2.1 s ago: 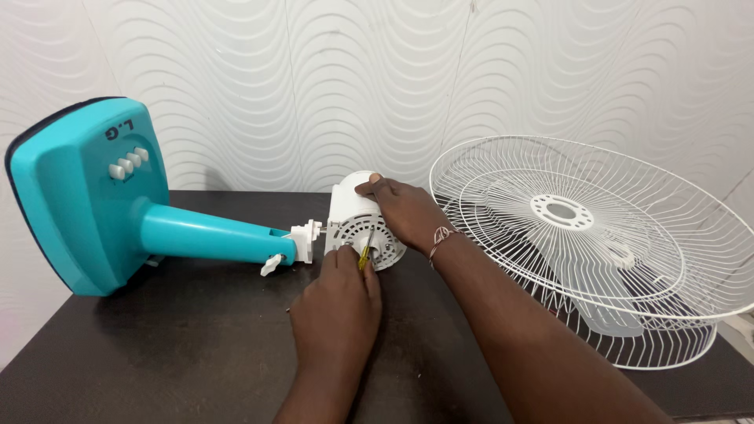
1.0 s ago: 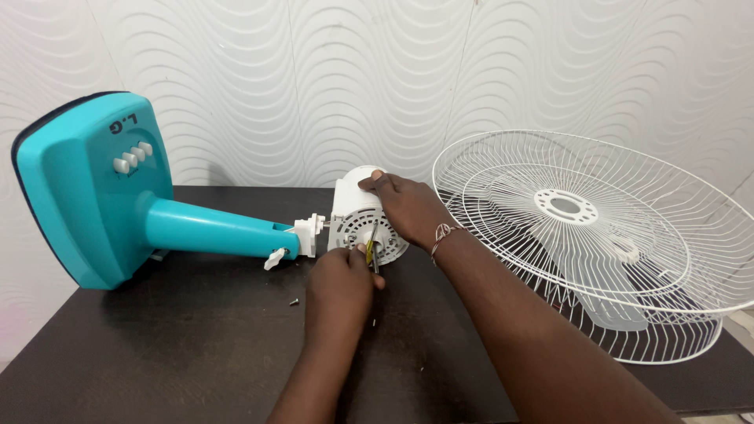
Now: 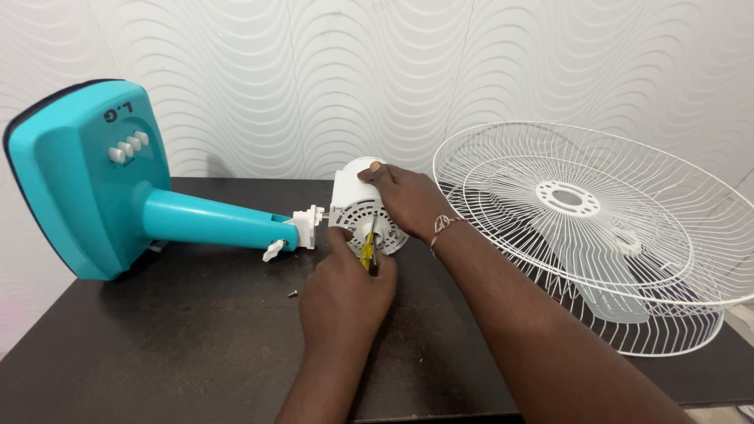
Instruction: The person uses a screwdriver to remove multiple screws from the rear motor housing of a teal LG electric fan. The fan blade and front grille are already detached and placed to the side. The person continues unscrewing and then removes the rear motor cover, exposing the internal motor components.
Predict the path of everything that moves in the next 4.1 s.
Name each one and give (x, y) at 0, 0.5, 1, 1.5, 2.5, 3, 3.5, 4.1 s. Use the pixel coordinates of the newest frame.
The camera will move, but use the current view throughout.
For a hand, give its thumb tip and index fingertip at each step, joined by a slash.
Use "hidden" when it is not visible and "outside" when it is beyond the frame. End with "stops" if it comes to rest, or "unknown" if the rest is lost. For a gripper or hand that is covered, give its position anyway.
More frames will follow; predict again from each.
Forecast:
left hand: (379, 255)/(343, 237) (369, 250)/(349, 258) (371, 245)/(344, 246) (366, 259)/(352, 267) (365, 257)/(350, 264) (364, 258)/(350, 271) (368, 251)/(354, 259) (368, 260)/(348, 276)

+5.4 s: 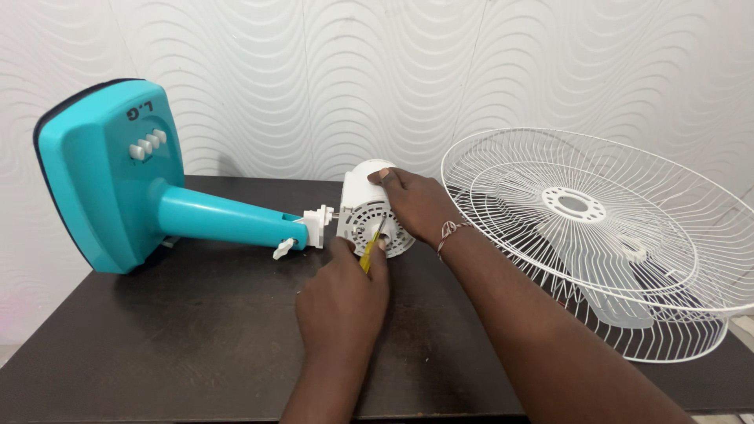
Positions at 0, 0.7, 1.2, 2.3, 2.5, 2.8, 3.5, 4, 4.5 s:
yellow-handled screwdriver: (371, 246) (371, 245) (370, 244) (376, 245) (378, 251) (350, 227) (370, 180) (405, 204) (406, 265)
left hand: (378, 250)/(348, 265) (360, 244)/(352, 274) (375, 258)/(353, 260) (365, 243)/(359, 270) (380, 253)/(357, 250) (345, 235)/(333, 229) (374, 203)/(367, 199) (394, 201)/(394, 209) (376, 210)/(386, 175)
right hand: (385, 172)/(374, 181) (385, 172)/(375, 182) (384, 172)/(375, 180) (387, 172)/(377, 181) (386, 173)/(376, 182) (386, 174)/(375, 178) (391, 190)/(377, 180) (409, 194)/(392, 192) (404, 273)/(408, 256)

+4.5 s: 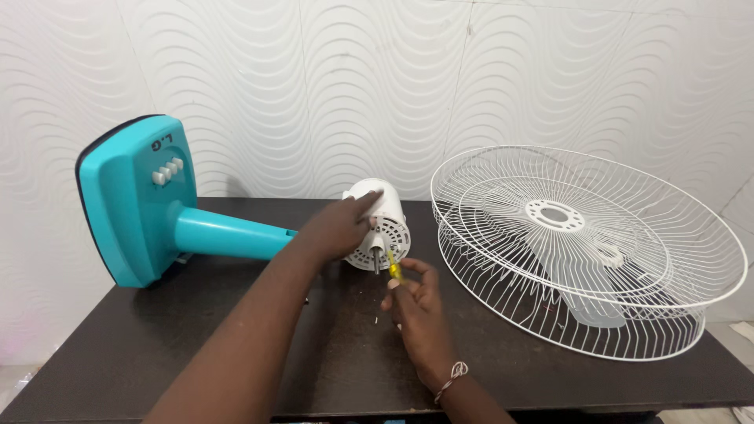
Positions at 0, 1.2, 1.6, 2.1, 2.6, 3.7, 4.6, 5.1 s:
yellow-handled screwdriver: (395, 271) (390, 260) (390, 261) (391, 260) (387, 266) (377, 266) (383, 257) (383, 258)
right hand: (392, 278)/(397, 263) (392, 267)/(396, 266) (392, 268)/(395, 267) (394, 268)/(397, 269) (394, 276)/(384, 281) (380, 266)/(371, 271) (387, 250)/(379, 252) (370, 266)/(381, 242)

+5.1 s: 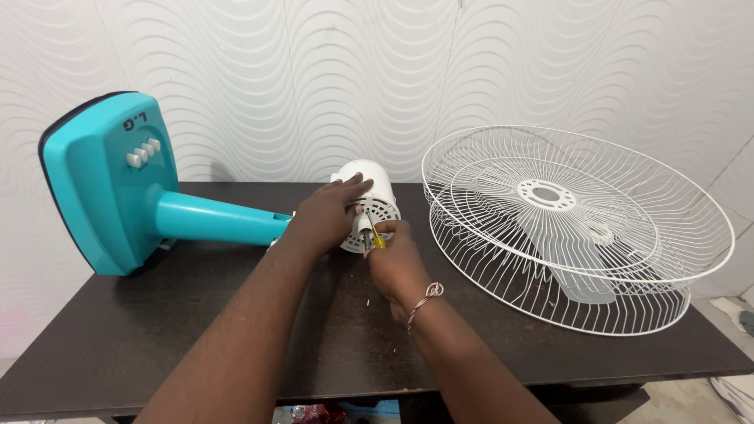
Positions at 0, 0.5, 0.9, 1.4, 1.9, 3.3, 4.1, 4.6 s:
yellow-handled screwdriver: (378, 240) (411, 240) (406, 242) (408, 241) (407, 242) (407, 243) (416, 242) (415, 242)
left hand: (359, 207)/(370, 181) (357, 214)/(367, 191) (361, 213)/(366, 203) (364, 227)/(361, 207) (367, 209)/(366, 202) (374, 215)/(359, 215) (374, 216)/(362, 222) (369, 215)/(362, 229)
right hand: (365, 248)/(376, 224) (400, 247)/(411, 234) (396, 253)/(403, 242) (393, 252)/(402, 240) (392, 255)/(400, 243) (391, 254)/(401, 242) (404, 249)/(410, 233) (402, 252)/(410, 236)

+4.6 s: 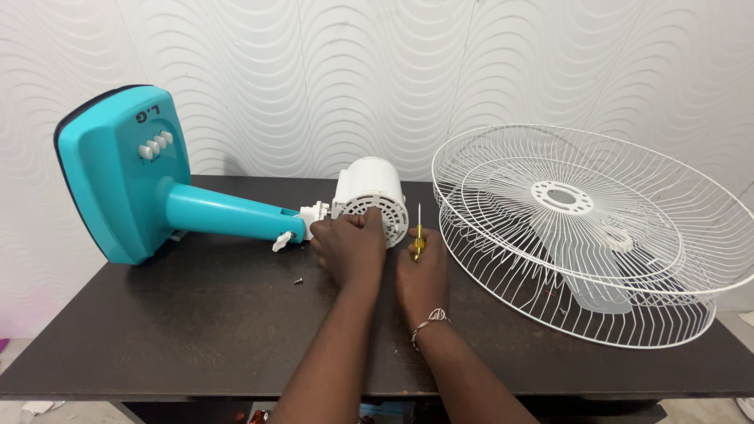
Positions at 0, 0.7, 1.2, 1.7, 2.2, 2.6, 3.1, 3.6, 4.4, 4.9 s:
yellow-handled screwdriver: (419, 243) (417, 243) (417, 244) (416, 243) (407, 245) (396, 249) (418, 256) (409, 258) stops
small dark metal screw: (298, 281) (282, 272) (270, 266) (266, 270) stops
left hand: (373, 214)/(365, 228) (304, 275)/(295, 271) (278, 263)/(268, 263) (339, 263)/(330, 262) (358, 257)/(350, 252) (352, 251)/(338, 244) (405, 257)/(376, 193) (388, 248)/(362, 192) (393, 244)/(354, 183) (392, 243)/(341, 181)
right hand: (406, 252)/(414, 236) (404, 253)/(413, 239) (403, 253)/(412, 238) (407, 245)/(409, 237) (382, 261)/(393, 233) (384, 254)/(383, 233) (421, 251)/(411, 229) (410, 258)/(399, 241) (412, 257)/(397, 242) (410, 256)/(394, 248)

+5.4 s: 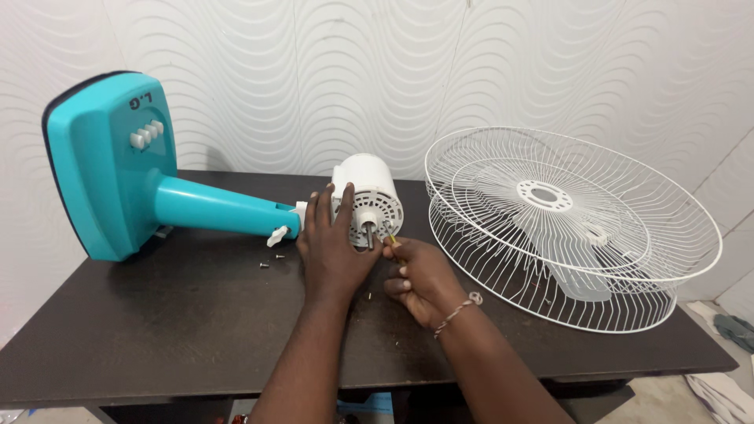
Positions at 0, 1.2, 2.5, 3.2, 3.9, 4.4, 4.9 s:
right hand: (399, 245)/(387, 247) (395, 236)/(378, 235) (390, 259)/(385, 259) (392, 253)/(387, 252) (393, 255)/(382, 257) (391, 253)/(382, 247) (379, 251)/(385, 258)

